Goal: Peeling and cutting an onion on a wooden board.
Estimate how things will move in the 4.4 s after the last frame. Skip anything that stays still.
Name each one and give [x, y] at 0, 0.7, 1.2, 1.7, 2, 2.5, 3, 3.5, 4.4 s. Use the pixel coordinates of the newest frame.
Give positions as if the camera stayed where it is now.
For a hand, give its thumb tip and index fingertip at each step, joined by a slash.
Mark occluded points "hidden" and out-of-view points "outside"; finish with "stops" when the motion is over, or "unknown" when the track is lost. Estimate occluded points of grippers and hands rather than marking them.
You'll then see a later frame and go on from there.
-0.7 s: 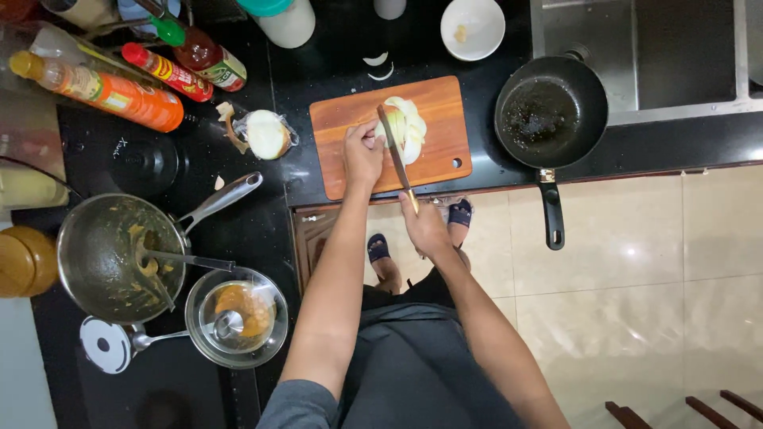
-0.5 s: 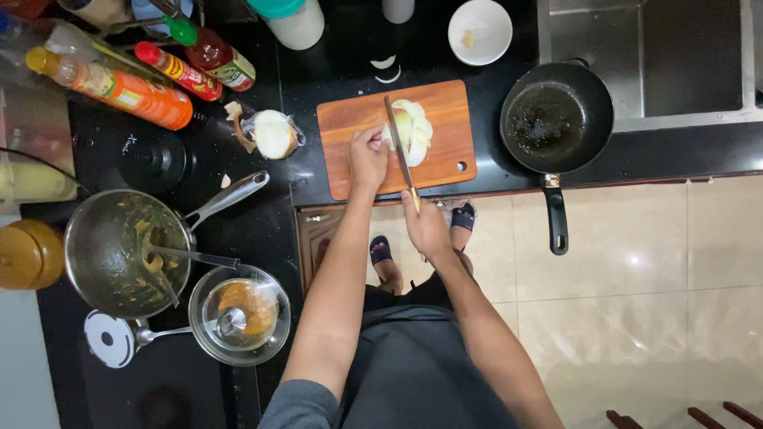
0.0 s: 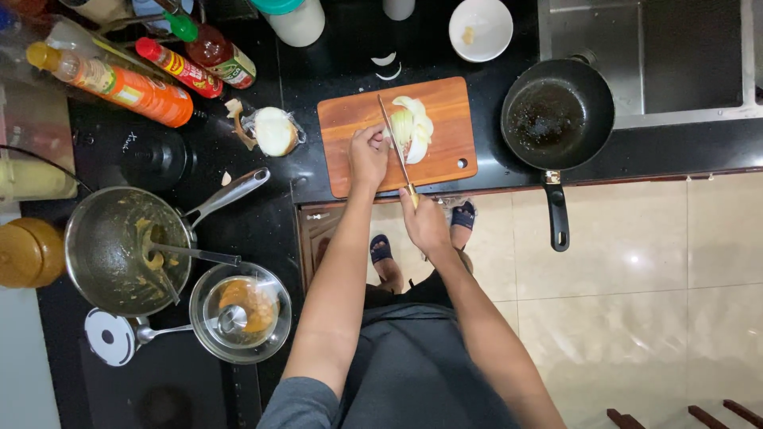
kitchen knife with yellowish handle: [399, 157] [401, 155] [399, 153] [398, 153] [398, 154] [402, 149] [403, 154] [412, 144] [424, 152]
left hand: [389, 140]/[384, 124] [388, 141]/[385, 126] [388, 142]/[384, 127] [384, 141]/[383, 135] [386, 143]/[386, 140] [390, 155]/[392, 149] [420, 221]/[417, 208] [368, 142]/[370, 149] [373, 145]/[368, 145]
right hand: [402, 191]/[413, 208] [403, 190]/[411, 208] [399, 187]/[408, 205] [401, 185]/[412, 204] [402, 184]/[413, 209] [408, 178]/[414, 213] [407, 181]/[409, 209] [417, 177]/[421, 211] [429, 186]/[430, 215]

